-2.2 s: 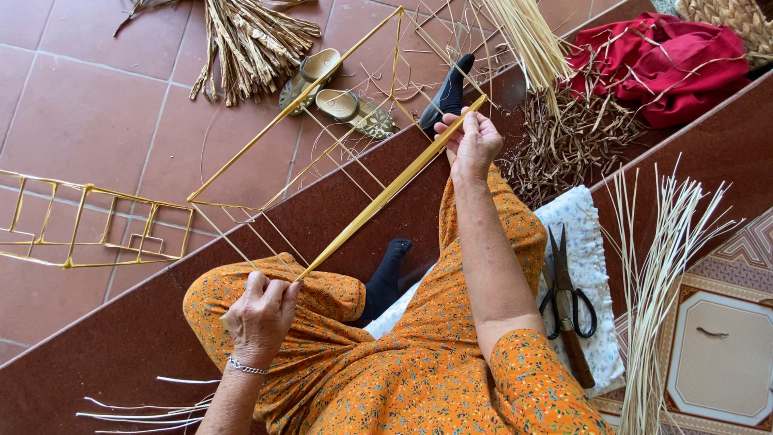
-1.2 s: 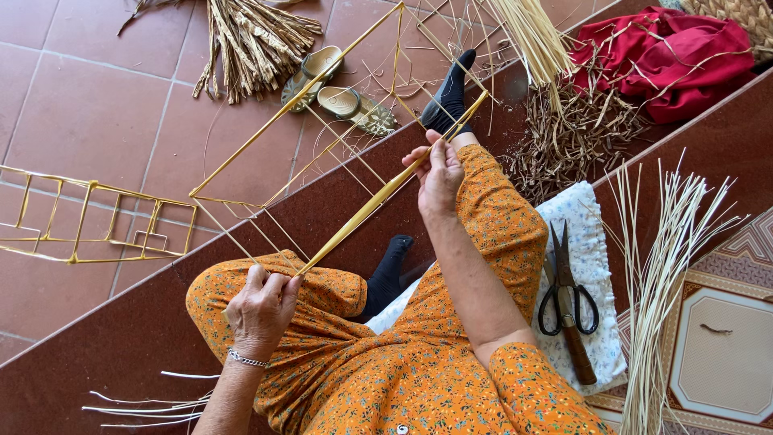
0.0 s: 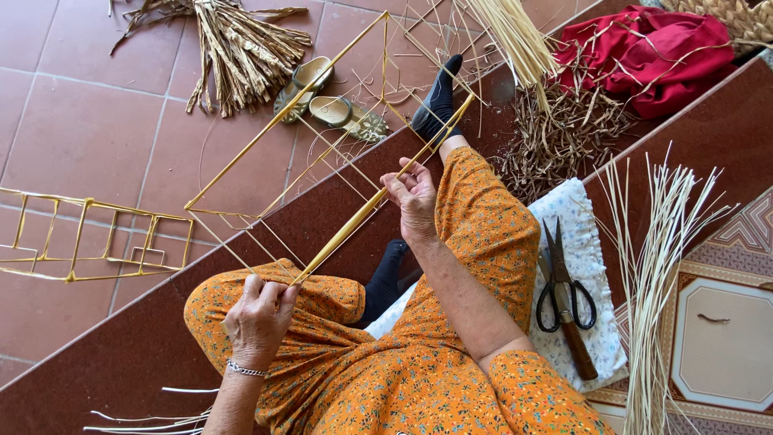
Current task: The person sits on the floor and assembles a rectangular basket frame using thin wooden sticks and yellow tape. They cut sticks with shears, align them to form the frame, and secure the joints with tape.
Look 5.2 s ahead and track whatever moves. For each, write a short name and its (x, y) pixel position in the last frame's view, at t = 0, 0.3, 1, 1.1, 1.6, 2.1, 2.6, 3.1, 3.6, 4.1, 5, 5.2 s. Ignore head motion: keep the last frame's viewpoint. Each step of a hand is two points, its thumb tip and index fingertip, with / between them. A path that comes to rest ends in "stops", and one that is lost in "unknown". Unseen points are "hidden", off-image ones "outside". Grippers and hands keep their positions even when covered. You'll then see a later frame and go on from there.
large rectangular stick frame with yellow tape: (336, 155) (332, 155) (337, 153) (339, 152) (340, 149) (343, 154) (344, 152) (341, 153) (340, 151) (343, 138) (358, 146) (354, 141)
roll of yellow tape: hidden hidden hidden hidden (230, 324) (231, 324) (235, 319) (233, 320) (244, 314) (248, 312) (270, 303) (267, 302)
left hand: (296, 287)/(282, 296) (297, 289)/(283, 297) (299, 287)/(283, 296) (299, 286)/(283, 296) (300, 285)/(290, 280) (302, 286)/(294, 282) (303, 284)/(292, 290) (304, 284)/(289, 284) (304, 281)/(293, 288) (309, 277)/(305, 281) (326, 273)/(313, 279) (319, 261)/(308, 270)
right hand: (391, 178)/(404, 162) (436, 122)/(429, 117) (405, 157)/(393, 148) (392, 168)/(382, 157) (387, 198)/(381, 205) (384, 199)/(368, 198) (375, 206)/(359, 206) (335, 240)/(321, 235) (345, 239)/(334, 235) (337, 246)/(342, 243) (363, 233)/(368, 229) (361, 218)/(370, 220)

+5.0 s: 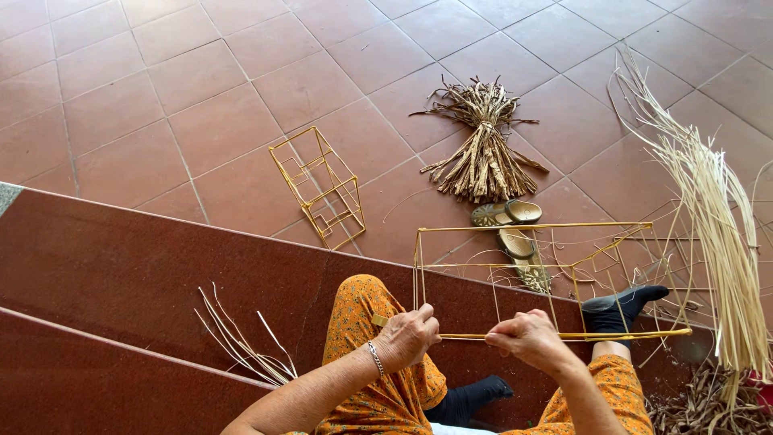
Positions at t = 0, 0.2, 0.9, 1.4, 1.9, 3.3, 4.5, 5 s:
large rectangular stick frame with yellow tape: (543, 280) (542, 275) (549, 283) (531, 256) stops
roll of yellow tape: (383, 321) (382, 318) (377, 306) (374, 298) (402, 298) (417, 306) stops
left hand: (439, 340)/(427, 335) (438, 327)/(425, 325) (435, 320)/(432, 319) (434, 310)/(424, 305) (409, 312)/(405, 297) (420, 289)/(424, 286) (423, 278)/(424, 278) (425, 279)/(427, 282)
right hand: (489, 338)/(491, 338) (498, 327)/(499, 334) (445, 317)/(449, 328) (439, 305)/(435, 305) (428, 304)/(429, 302) (433, 290)/(429, 283) (431, 286)/(428, 279) (432, 283)/(431, 281)

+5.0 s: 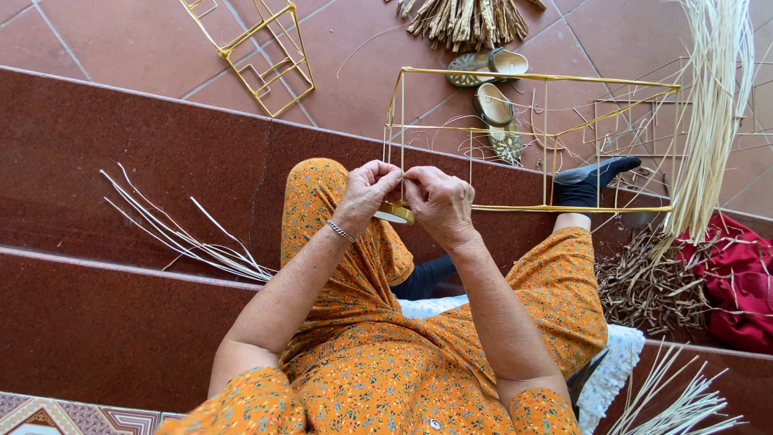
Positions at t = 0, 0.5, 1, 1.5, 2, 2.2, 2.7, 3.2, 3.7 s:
large rectangular stick frame with yellow tape: (534, 141) (534, 141) (531, 140) (533, 146) (535, 150) (537, 153) stops
left hand: (396, 171)/(399, 175) (397, 192)/(402, 187) (390, 178)/(400, 170) (392, 141)/(399, 149) (391, 146)/(393, 148) (393, 147)/(396, 152) (397, 158)/(401, 161) stops
right hand: (409, 179)/(408, 177) (409, 178)/(409, 181) (416, 178)/(413, 168) (412, 186)/(410, 176) (411, 162)/(405, 150) (409, 158)/(401, 148) (415, 161)/(407, 155) (413, 166)/(408, 167) (409, 166)/(409, 171)

